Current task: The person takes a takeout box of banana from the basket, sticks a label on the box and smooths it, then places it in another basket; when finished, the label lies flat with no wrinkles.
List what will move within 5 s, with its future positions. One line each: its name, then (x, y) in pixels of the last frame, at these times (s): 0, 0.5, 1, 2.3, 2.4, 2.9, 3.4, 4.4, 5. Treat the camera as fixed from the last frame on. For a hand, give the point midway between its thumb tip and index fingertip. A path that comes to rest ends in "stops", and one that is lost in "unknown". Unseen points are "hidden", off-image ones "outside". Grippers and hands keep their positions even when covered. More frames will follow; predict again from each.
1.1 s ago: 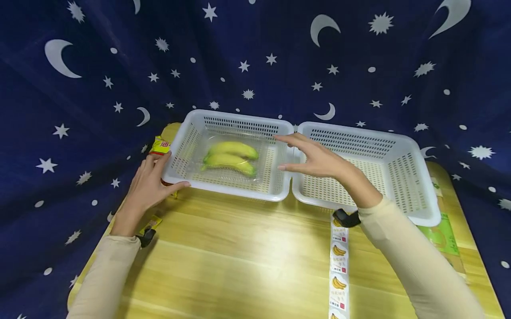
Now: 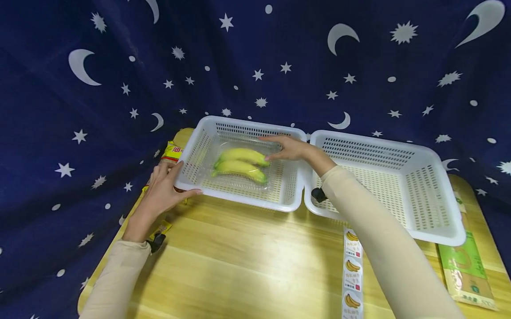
clear plastic box of bananas: (241, 164) (241, 164) (243, 162) (253, 155) (257, 155) (278, 185) (296, 238) (291, 265) (289, 264)
right hand: (267, 148) (267, 149) (268, 145) (287, 135) (292, 136) (327, 164) (348, 220) (335, 249) (331, 247)

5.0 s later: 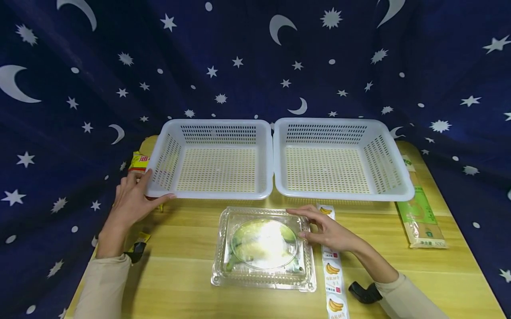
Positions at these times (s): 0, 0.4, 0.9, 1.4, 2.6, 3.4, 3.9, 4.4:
white strip of banana labels: (331, 261) (331, 261) (331, 261) (331, 261) (338, 252) (315, 234) (306, 217) (307, 213)
banana label sticker: (333, 277) (333, 277) (333, 277) (333, 277) (341, 267) (318, 247) (310, 230) (310, 222)
left hand: (165, 183) (165, 183) (193, 197) (245, 246) (243, 247) (297, 237) (301, 221) (299, 208)
right hand: (300, 225) (300, 226) (304, 224) (326, 220) (339, 239) (322, 216) (315, 215) (312, 216)

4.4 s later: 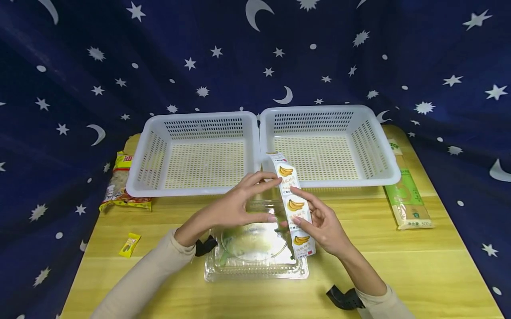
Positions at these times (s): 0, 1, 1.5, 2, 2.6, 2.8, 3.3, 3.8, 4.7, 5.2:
white strip of banana labels: (295, 204) (292, 203) (292, 203) (293, 203) (319, 234) (322, 234) (323, 237) (325, 242) (324, 247) (324, 247)
banana label sticker: (298, 213) (295, 204) (294, 211) (294, 213) (269, 207) (261, 222) (253, 233) (254, 240) stops
left hand: (284, 201) (288, 227) (286, 226) (285, 228) (259, 223) (251, 235) (246, 243) (251, 248) stops
right hand: (299, 207) (296, 203) (295, 204) (299, 207) (332, 225) (336, 235) (331, 245) (328, 251) (286, 254) (271, 261)

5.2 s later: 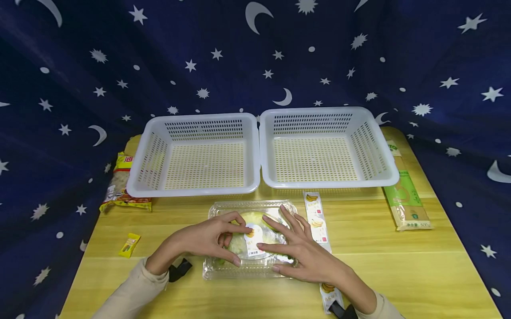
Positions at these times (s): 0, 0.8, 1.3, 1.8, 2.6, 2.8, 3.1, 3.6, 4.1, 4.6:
left hand: (252, 250) (250, 246) (218, 230) (201, 222) (216, 225) (218, 226) (219, 226) (220, 225) (217, 225) (205, 224)
right hand: (270, 261) (269, 260) (310, 228) (385, 180) (386, 168) (386, 167) unknown

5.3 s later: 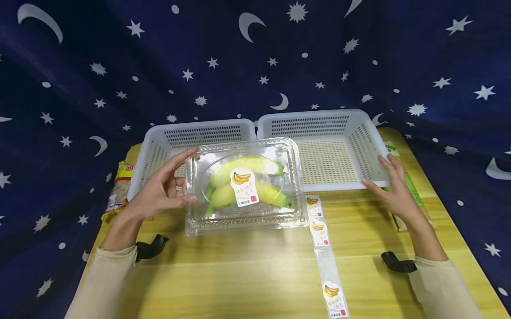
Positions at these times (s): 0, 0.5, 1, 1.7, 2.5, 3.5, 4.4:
clear plastic box of bananas: (246, 185) (280, 146) (303, 136) (317, 146) (319, 150) hidden (317, 150)
banana label sticker: (244, 187) (277, 145) (304, 131) (321, 139) (322, 145) hidden (320, 144)
left hand: (197, 175) (238, 132) (272, 120) (296, 128) (300, 136) unknown

